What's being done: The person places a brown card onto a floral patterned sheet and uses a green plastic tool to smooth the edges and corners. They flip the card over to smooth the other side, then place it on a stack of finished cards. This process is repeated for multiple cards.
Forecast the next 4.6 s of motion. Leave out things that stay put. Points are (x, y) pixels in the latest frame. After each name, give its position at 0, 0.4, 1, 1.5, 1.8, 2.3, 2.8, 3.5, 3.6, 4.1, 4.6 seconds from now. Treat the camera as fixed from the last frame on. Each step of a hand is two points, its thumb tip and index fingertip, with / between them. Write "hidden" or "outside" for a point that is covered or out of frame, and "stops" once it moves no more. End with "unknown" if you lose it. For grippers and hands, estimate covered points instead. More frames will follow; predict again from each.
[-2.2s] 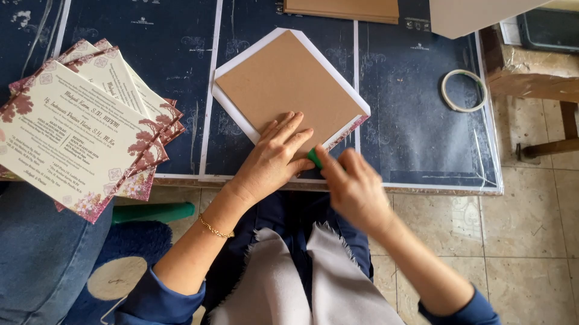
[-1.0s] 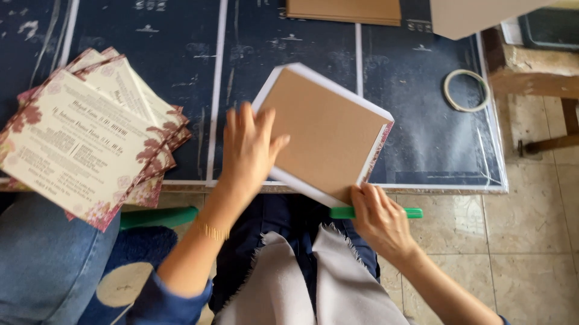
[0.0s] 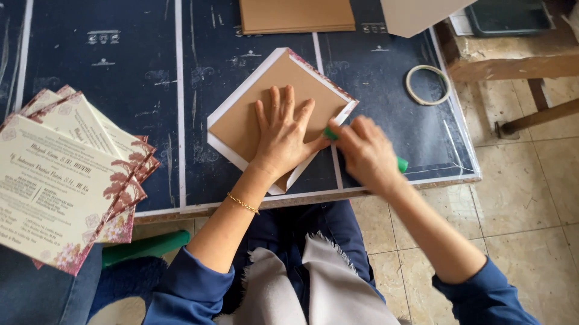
green plastic smoothing tool: (365, 149) (365, 139) (319, 138) (369, 187) (376, 201) (376, 214) (360, 178) (364, 154) (376, 139) (340, 130) (326, 199)
floral invitation card with brown backing: (280, 117) (281, 117) (280, 118) (295, 143) (288, 150) (291, 161) (281, 155) (276, 120) stops
left hand: (332, 144)/(310, 102) (315, 163)/(308, 124) (276, 157)/(289, 146) (280, 154)/(257, 130) (283, 166)/(254, 146) (301, 213)/(308, 189) (325, 223)/(328, 171) (333, 152)/(322, 115) (321, 169)/(318, 135) (301, 168)/(306, 143) (287, 154)/(301, 146)
right hand: (335, 144)/(330, 126) (338, 132)/(337, 113) (323, 146)/(320, 130) (336, 191)/(331, 168) (346, 203)/(340, 196) (349, 201)/(347, 203) (347, 201)/(348, 176) (340, 150)/(332, 131) (353, 135)/(348, 111) (345, 141)/(342, 118) (306, 194)/(293, 170)

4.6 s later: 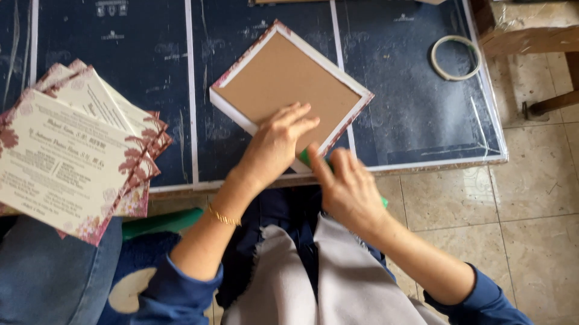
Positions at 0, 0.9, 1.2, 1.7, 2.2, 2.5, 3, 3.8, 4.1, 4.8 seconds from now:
green plastic smoothing tool: (342, 179) (414, 167) (410, 138) (409, 104) (359, 100) (371, 93) (293, 217) (325, 136) (231, 97) (368, 76)
floral invitation card with brown backing: (290, 94) (325, 138) (321, 140) (308, 97) (308, 98) (309, 97) (310, 91) (290, 123) (289, 125) (295, 123)
left hand: (302, 132)/(317, 124) (328, 195)/(325, 174) (345, 201)/(343, 147) (349, 138)/(334, 88) (310, 162)/(306, 125) (306, 156)/(307, 127) (324, 133)/(318, 127) (217, 130)/(191, 98) (223, 137)/(193, 102) (288, 180)/(259, 110)
right hand: (321, 173)/(308, 149) (396, 178)/(404, 166) (392, 166)/(401, 149) (387, 101)/(386, 79) (361, 115)/(363, 94) (375, 109)/(377, 86) (302, 223)/(285, 209) (333, 148)/(323, 126) (252, 102)/(236, 90) (345, 83)/(334, 66)

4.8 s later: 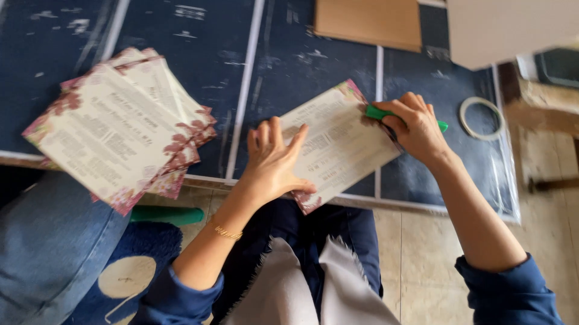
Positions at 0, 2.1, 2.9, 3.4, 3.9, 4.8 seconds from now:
green plastic smoothing tool: (405, 118) hidden (463, 182) (381, 157) (384, 151) (326, 215)
floral invitation card with brown backing: (329, 145) (139, 126) stops
floral invitation card with brown backing: hidden (288, 59) (330, 135) stops
left hand: (315, 195)/(303, 127) outside (378, 164)/(368, 157) (380, 164)/(372, 131) (324, 195)/(327, 162) (308, 163)/(299, 132)
right hand: (383, 120)/(376, 103) (416, 111)/(429, 88) (443, 163)/(452, 141) (386, 164)/(386, 143) (385, 167)/(387, 145) (336, 223)/(328, 202)

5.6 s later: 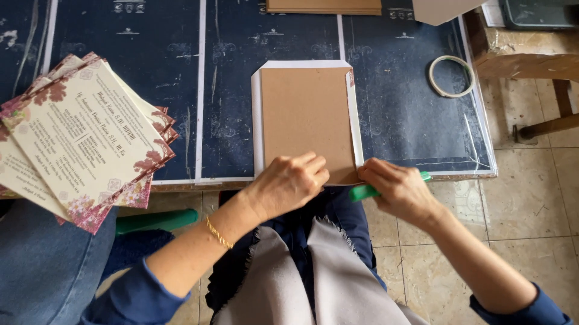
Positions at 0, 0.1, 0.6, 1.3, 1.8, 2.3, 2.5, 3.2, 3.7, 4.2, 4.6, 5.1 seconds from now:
green plastic smoothing tool: (389, 185) (388, 173) (388, 140) (326, 149) (326, 188) (406, 194) (397, 166) (400, 89) (366, 76) (363, 183) (383, 198) (380, 196)
floral invitation card with brown backing: (306, 124) (304, 121) (299, 92) (298, 90) (304, 90) (321, 144) (317, 145) (302, 88) (299, 89) (308, 108) (317, 133) (321, 132)
left hand: (316, 185)/(315, 180) (320, 192)/(318, 176) (354, 131)/(338, 92) (323, 151)/(320, 119) (279, 76)/(277, 53) (316, 192)/(314, 165) (324, 187)/(319, 181) (325, 140)/(318, 102) (299, 135)/(309, 116) (268, 118)/(270, 102) (270, 181)/(275, 165) (299, 210)/(302, 171)
right hand: (368, 182)/(365, 182) (360, 180)/(365, 173) (376, 127)/(370, 108) (338, 155)/(331, 134) (315, 185)/(298, 161) (390, 188)/(382, 174) (384, 182)/(383, 166) (374, 93)/(375, 71) (359, 100)/(361, 80) (328, 197)/(340, 162) (367, 190)/(364, 175) (367, 190)/(366, 172)

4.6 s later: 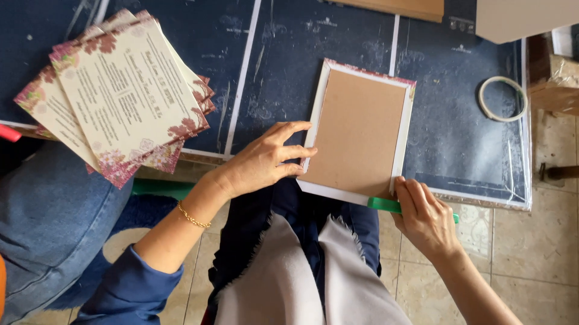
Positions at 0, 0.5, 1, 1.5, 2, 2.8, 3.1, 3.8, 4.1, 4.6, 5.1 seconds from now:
green plastic smoothing tool: (412, 210) (408, 207) (407, 179) (439, 143) (440, 131) (418, 97) (340, 162) (471, 156) (470, 152) (323, 62) (408, 124)
floral invitation card with brown backing: (357, 132) (360, 132) (355, 127) (348, 74) (348, 76) (347, 74) (348, 74) (372, 86) (346, 116) stops
left hand: (303, 170)/(311, 156) (324, 205)/(337, 167) (349, 198)/(347, 166) (388, 127)/(378, 85) (365, 141)/(366, 103) (334, 120)/(361, 108) (346, 118)/(360, 109) (339, 59)/(332, 26) (308, 116)/(284, 58) (312, 183)/(280, 117) (312, 181)/(297, 130)
right hand: (396, 199)/(397, 183) (396, 199)/(398, 181) (385, 187)/(403, 172) (413, 136)/(415, 112) (414, 118)/(423, 93) (404, 116)/(414, 93) (345, 174)/(339, 151) (460, 145)/(472, 126) (450, 145)/(468, 122) (297, 69)/(294, 62) (381, 121)/(375, 108)

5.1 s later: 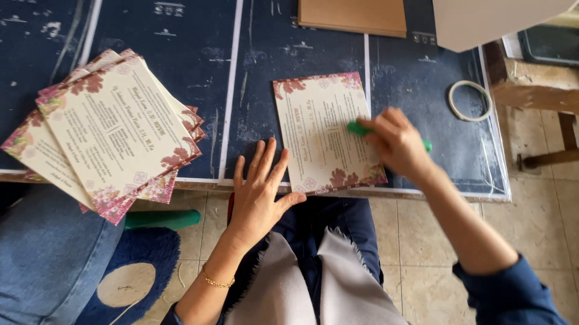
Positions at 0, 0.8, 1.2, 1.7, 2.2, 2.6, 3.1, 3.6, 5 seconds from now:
green plastic smoothing tool: (389, 136) (422, 102) (423, 107) (420, 98) (419, 86) (424, 83) (419, 79) stops
floral invitation card with brown backing: (329, 134) (287, 154) (28, 116) (28, 116) (28, 116) (28, 116) (138, 141) (236, 157) (304, 90)
stack of floral invitation cards: (110, 137) (110, 137) (110, 137) (110, 137) (110, 137) (110, 137) (174, 155) (253, 166) (324, 85)
left hand: (307, 199)/(288, 152) (246, 191)/(234, 167) (28, 19)/outside outside outside (113, 40)/(98, 7) (157, 111)/(103, 93) (221, 121)/(191, 117) (137, 8)/outside
right hand: (365, 134)/(358, 124) (398, 97)/(399, 83) (401, 94)/(407, 85) (400, 93)/(404, 80) (401, 87)/(405, 75) (401, 86)/(404, 73) (303, 189)/(305, 192) (279, 199)/(277, 188) (373, 134)/(383, 87)

